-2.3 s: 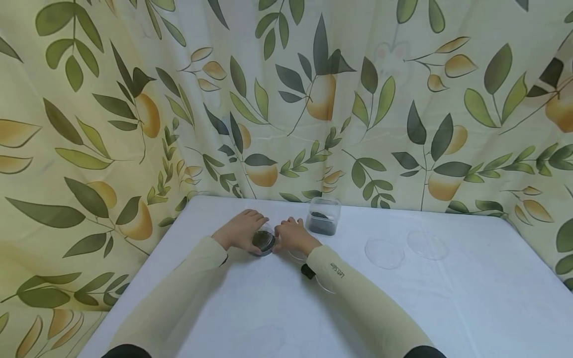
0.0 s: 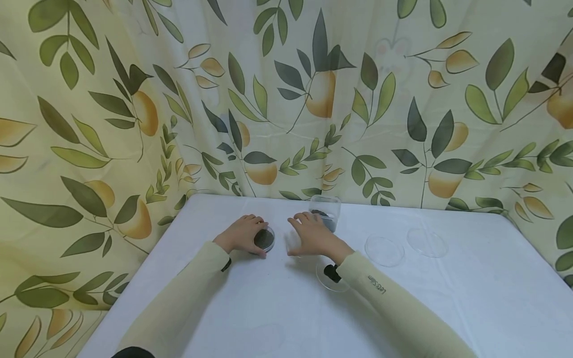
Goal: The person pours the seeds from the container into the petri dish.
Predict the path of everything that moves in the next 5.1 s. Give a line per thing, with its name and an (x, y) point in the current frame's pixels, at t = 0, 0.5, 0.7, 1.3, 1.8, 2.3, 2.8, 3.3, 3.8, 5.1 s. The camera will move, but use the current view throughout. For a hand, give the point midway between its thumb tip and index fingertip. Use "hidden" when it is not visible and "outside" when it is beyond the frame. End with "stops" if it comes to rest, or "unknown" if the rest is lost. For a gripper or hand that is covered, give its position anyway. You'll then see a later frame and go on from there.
left hand: (278, 239) (278, 239) (276, 238) (290, 235) (305, 241) (308, 243) stops
right hand: (298, 236) (315, 237) (321, 238) (337, 230) (345, 219) (348, 214) (343, 215) (341, 214) (339, 215) (333, 212)

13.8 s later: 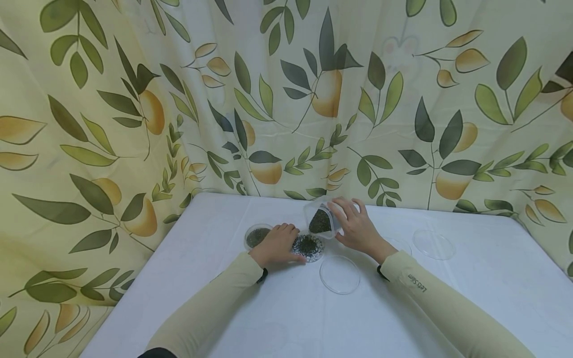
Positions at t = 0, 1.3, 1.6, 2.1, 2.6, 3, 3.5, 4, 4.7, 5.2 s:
clear square seed container: (322, 220) (320, 221) (319, 223) (319, 224) (323, 221) (324, 218) (321, 221) (323, 219) (331, 209) (330, 211)
right hand: (340, 219) (339, 221) (337, 224) (337, 224) (342, 220) (344, 217) (340, 220) (342, 219) (350, 209) (346, 210)

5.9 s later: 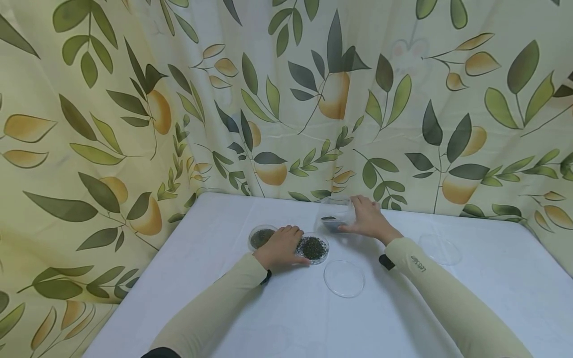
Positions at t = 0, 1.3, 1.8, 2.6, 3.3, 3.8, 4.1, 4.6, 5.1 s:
right hand: (354, 213) (361, 212) (363, 210) (358, 230) (357, 261) (357, 273) stops

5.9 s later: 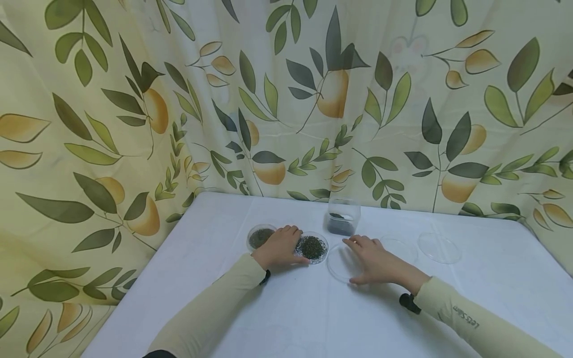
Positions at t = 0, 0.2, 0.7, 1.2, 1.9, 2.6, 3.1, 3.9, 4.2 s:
clear round petri dish lid: (346, 264) (347, 261) (348, 257) (340, 251) (325, 245) (323, 245) (314, 246) stops
right hand: (357, 260) (357, 257) (354, 251) (342, 242) (333, 236) (334, 239) (324, 237) (317, 240) (316, 242)

